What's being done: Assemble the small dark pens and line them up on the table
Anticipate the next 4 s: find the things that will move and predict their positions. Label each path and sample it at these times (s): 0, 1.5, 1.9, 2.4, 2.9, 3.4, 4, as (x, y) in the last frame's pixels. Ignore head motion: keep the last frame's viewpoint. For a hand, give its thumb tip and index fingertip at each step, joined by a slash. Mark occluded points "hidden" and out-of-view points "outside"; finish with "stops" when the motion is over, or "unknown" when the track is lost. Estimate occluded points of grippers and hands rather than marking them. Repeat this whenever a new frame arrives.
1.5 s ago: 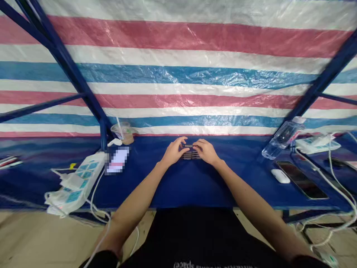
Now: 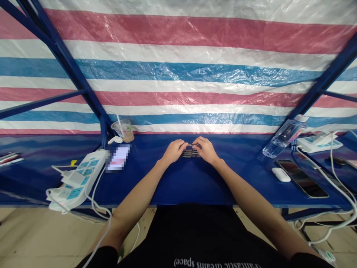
small dark pen: (190, 145) (191, 145) (191, 146) (191, 146) (192, 141) (195, 139) (195, 139)
left hand: (187, 143)/(185, 150) (188, 144)/(189, 145) (191, 147)/(190, 147) (189, 145)/(189, 147) (185, 140)/(186, 141) stops
right hand: (194, 145)/(193, 147) (195, 145)/(194, 148) (195, 146)/(195, 147) (195, 147)/(195, 148) (202, 133)/(199, 137) (209, 128)/(203, 135) (209, 129)/(201, 137)

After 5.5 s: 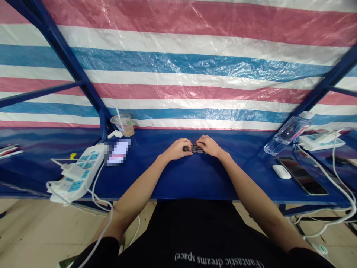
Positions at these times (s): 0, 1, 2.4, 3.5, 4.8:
left hand: (192, 154)/(191, 152) (194, 157)/(191, 154) (189, 140)/(189, 142) (191, 142)/(190, 138) (189, 140)/(190, 141)

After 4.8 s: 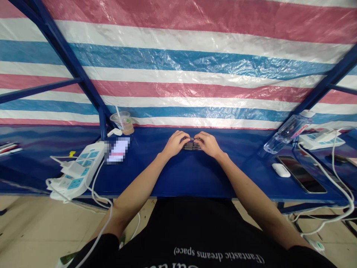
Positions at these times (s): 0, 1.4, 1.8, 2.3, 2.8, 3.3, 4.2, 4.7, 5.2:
left hand: (189, 138)/(190, 139) (189, 139)/(190, 142) (187, 136)/(189, 139) (184, 133)/(186, 134) (189, 139)/(191, 140) (191, 142)/(192, 141) (190, 139)/(190, 139) (189, 139)/(191, 138) (188, 137)/(189, 141)
right hand: (195, 140)/(193, 140) (195, 140)/(192, 141) (198, 137)/(194, 137) (203, 133)/(200, 134) (196, 139)/(193, 139) (194, 141)/(192, 143) (196, 139)/(195, 141) stops

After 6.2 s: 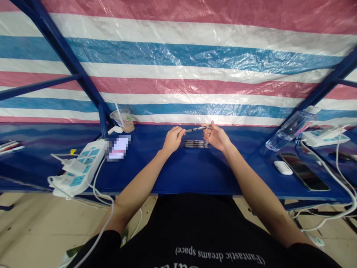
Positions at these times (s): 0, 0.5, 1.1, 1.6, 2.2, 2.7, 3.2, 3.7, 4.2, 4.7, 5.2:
small dark pen: (196, 129) (196, 130) (192, 133) (195, 137) (196, 139) (196, 138) (193, 137) (193, 136) (193, 136) stops
left hand: (184, 130)/(185, 136) (185, 130)/(186, 135) (185, 133)/(186, 132) (189, 138)/(190, 139) (193, 148)/(189, 147) (194, 153)/(190, 152) (193, 143)/(192, 144) (191, 137)/(192, 134) (189, 136)/(189, 138) (189, 134)/(184, 143) (188, 133)/(188, 133)
right hand: (213, 118)/(202, 127) (209, 121)/(208, 130) (199, 133)/(200, 133) (201, 135)/(200, 136) (201, 134)/(199, 136) (201, 133)/(199, 134) (191, 146)/(193, 146) (196, 137)/(193, 137) (196, 135)/(194, 136) stops

